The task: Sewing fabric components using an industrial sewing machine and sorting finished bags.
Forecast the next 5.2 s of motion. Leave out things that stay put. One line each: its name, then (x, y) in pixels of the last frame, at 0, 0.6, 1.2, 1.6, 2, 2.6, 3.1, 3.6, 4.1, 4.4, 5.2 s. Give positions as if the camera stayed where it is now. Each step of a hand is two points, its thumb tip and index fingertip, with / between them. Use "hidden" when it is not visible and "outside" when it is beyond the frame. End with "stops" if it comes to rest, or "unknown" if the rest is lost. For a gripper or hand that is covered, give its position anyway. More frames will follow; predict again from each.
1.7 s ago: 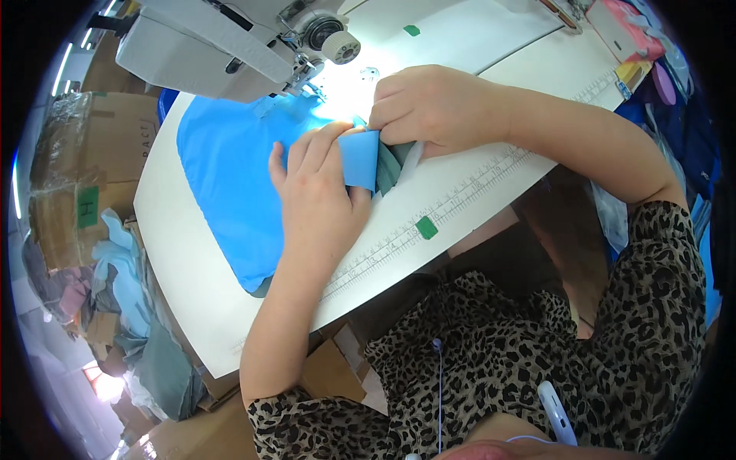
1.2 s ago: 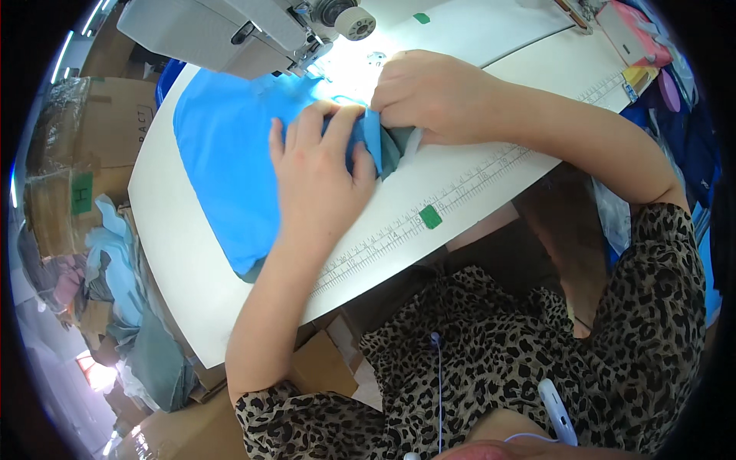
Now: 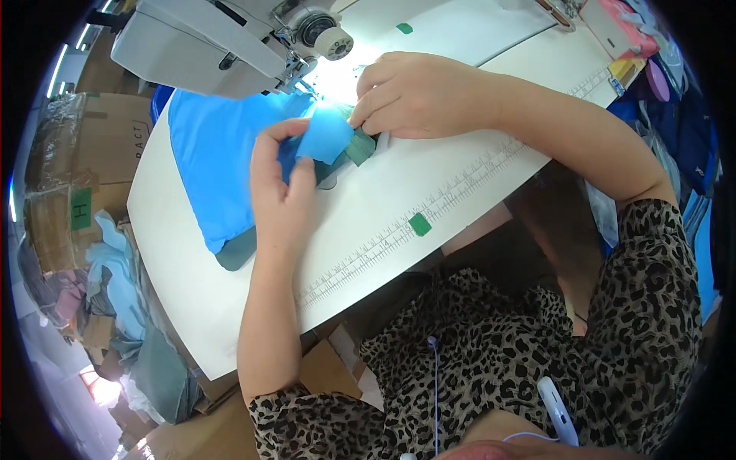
blue and green layered fabric panel: (236, 155) (234, 150) (234, 154) (231, 156) (230, 154) (228, 148) (224, 141) stops
left hand: (300, 150)/(297, 136) (310, 156)/(300, 125) (317, 149)/(332, 124) (316, 154)/(334, 125) (318, 156)/(341, 119) (322, 152)/(332, 117) (307, 142)/(316, 110) (308, 131)/(295, 112) (313, 132)/(309, 105) (325, 137)/(307, 107) (322, 141)/(316, 117)
right hand: (385, 130)/(372, 130) (381, 128)/(377, 122) (377, 127)/(383, 126) (378, 130)/(382, 128) (379, 126)/(384, 123) (375, 127)/(375, 119) (359, 121)/(356, 113) (363, 127)/(359, 124) (376, 104)/(369, 115) (382, 100)/(359, 117) (389, 105)/(354, 118)

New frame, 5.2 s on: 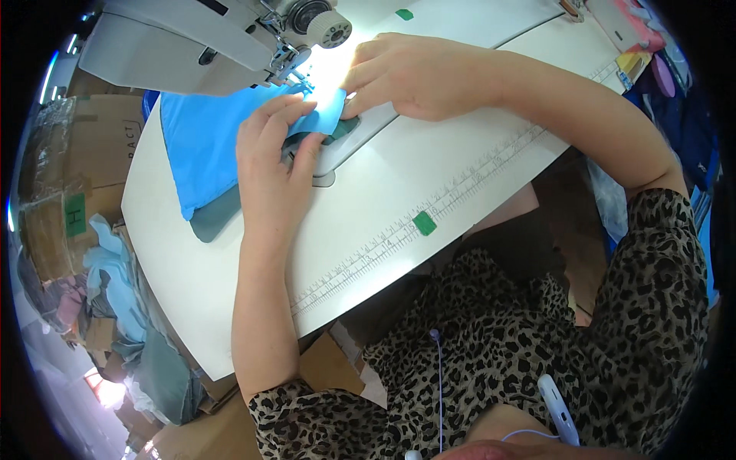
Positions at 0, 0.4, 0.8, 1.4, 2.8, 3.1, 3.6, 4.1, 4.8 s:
blue and green layered fabric panel: (210, 138) (215, 138) (216, 140) (214, 140) (213, 136) (208, 129) (202, 121) (199, 125) (241, 192)
left hand: (316, 133)/(310, 108) (318, 133)/(326, 123) (312, 142)/(328, 118) (310, 139)/(329, 118) (323, 140)/(327, 117) (310, 132)/(314, 110) (292, 117)/(301, 96) (288, 126)/(276, 103) (352, 259)/(326, 240)
right hand: (385, 94)/(349, 108) (388, 95)/(354, 112) (387, 93)/(353, 108) (391, 93)/(353, 112) (372, 88)/(349, 99) (375, 83)/(337, 93) (368, 74)/(338, 82) (372, 66)/(343, 70) (352, 120)/(325, 120)

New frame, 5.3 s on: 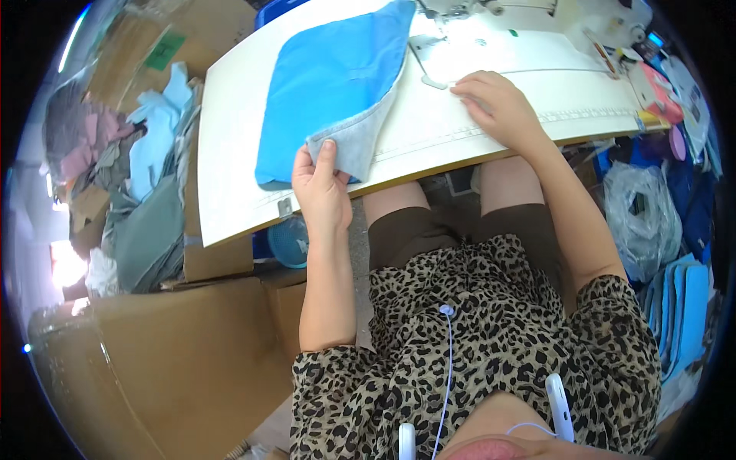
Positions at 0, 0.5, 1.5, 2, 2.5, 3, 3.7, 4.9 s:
blue and green layered fabric panel: (328, 92) (323, 91) (681, 188) (704, 279) stops
green padded fabric panel: hidden hidden hidden hidden (135, 250) (140, 244) (291, 102) (323, 139)
left hand: (326, 139)/(324, 130) (312, 149)/(308, 140) (371, 231)/(372, 218) (294, 178)/(293, 164) (168, 200)/(152, 195) (147, 216)/(144, 220) (214, 143)/(221, 124) (333, 130)/(325, 96)

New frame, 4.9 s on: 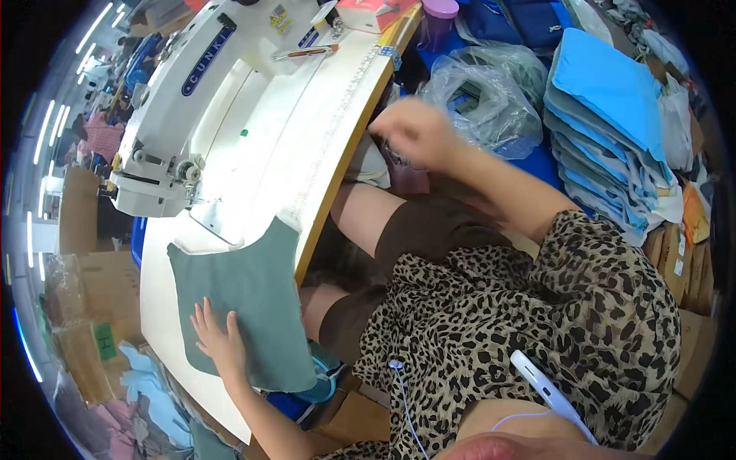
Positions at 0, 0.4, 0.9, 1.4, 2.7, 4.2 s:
green fabric strip: hidden hidden (356, 186) (233, 291) (265, 265) (238, 249)
left hand: (230, 317)/(204, 301) (236, 327)/(204, 306) (297, 291)/(244, 252) (216, 283)/(228, 292) (169, 387)/(166, 394) (229, 401)/(219, 396)
right hand: (390, 139)/(380, 136) (468, 108)/(463, 106) (338, 183)/(317, 189) (270, 291)/(228, 268) (286, 247)/(264, 268) (190, 238)/(178, 246)

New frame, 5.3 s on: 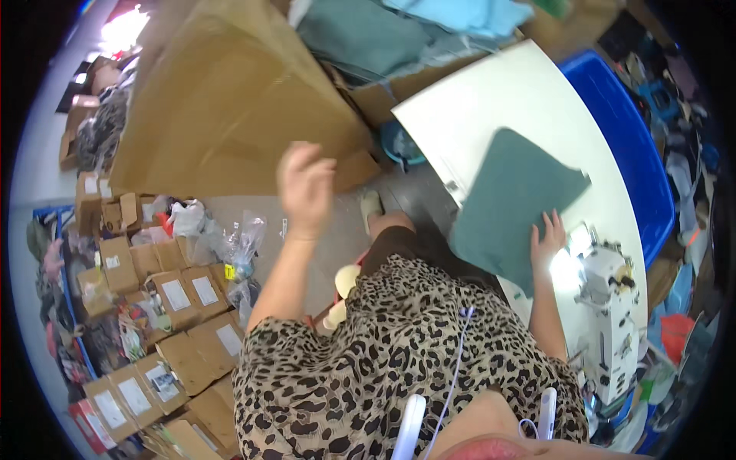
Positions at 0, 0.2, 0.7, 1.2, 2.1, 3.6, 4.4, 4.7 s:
bundle of blue bag panels: hidden (228, 103) (228, 103) (228, 103) (239, 102) outside outside (369, 2)
left hand: (332, 176)/(334, 168) (132, 199)/(118, 193) (125, 150)/(152, 122) (109, 167)/(139, 171) (114, 167)/(142, 168) (129, 152)/(149, 158) (117, 226)/(124, 215) (201, 251)/(203, 249)
right hand: (535, 226)/(544, 213) (547, 236)/(553, 220) outside (267, 61)/(286, 33) (257, 76)/(284, 54) (69, 126)/(80, 80) outside outside

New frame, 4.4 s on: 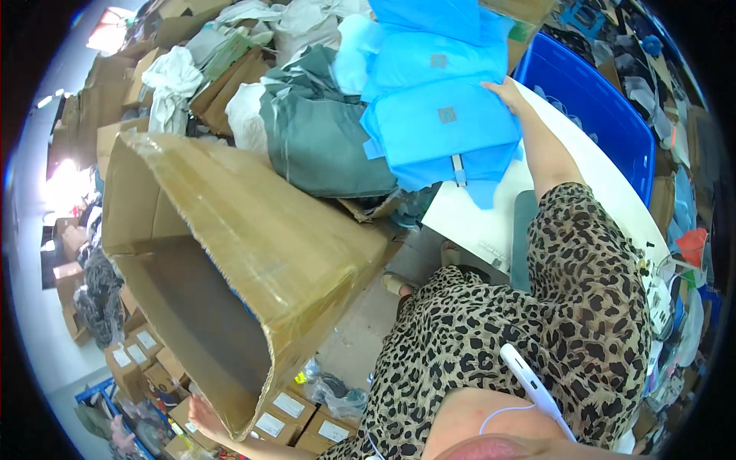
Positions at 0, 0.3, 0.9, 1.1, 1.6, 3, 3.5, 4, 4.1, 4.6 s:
bundle of blue bag panels: (439, 101) (443, 109) (423, 142) (420, 153) (454, 107) stops
blue bag panel with strap: (425, 14) (419, 16) (406, 42) (398, 53) (391, 172) (470, 182) (484, 195) (481, 199) stops
blue bag panel with strap: hidden hidden hidden hidden (392, 64) (405, 63) (396, 92) (394, 84) stops
left hand: (195, 417)/(200, 402) (289, 406)/(288, 403) (370, 335)/(366, 327) (398, 251)/(381, 246) (355, 168)/(359, 162) (336, 62)/(342, 69) (355, 119)/(341, 128) (464, 244)/(482, 223) stops
right hand: (482, 84)/(485, 75) (477, 76)/(498, 60) (438, 21)/(439, 16) (464, 79)/(456, 70) (481, 183)/(472, 173) (535, 223)/(533, 212) (493, 200)/(503, 189) (518, 185)/(518, 187) (525, 187)/(523, 188) (492, 203)/(494, 199)

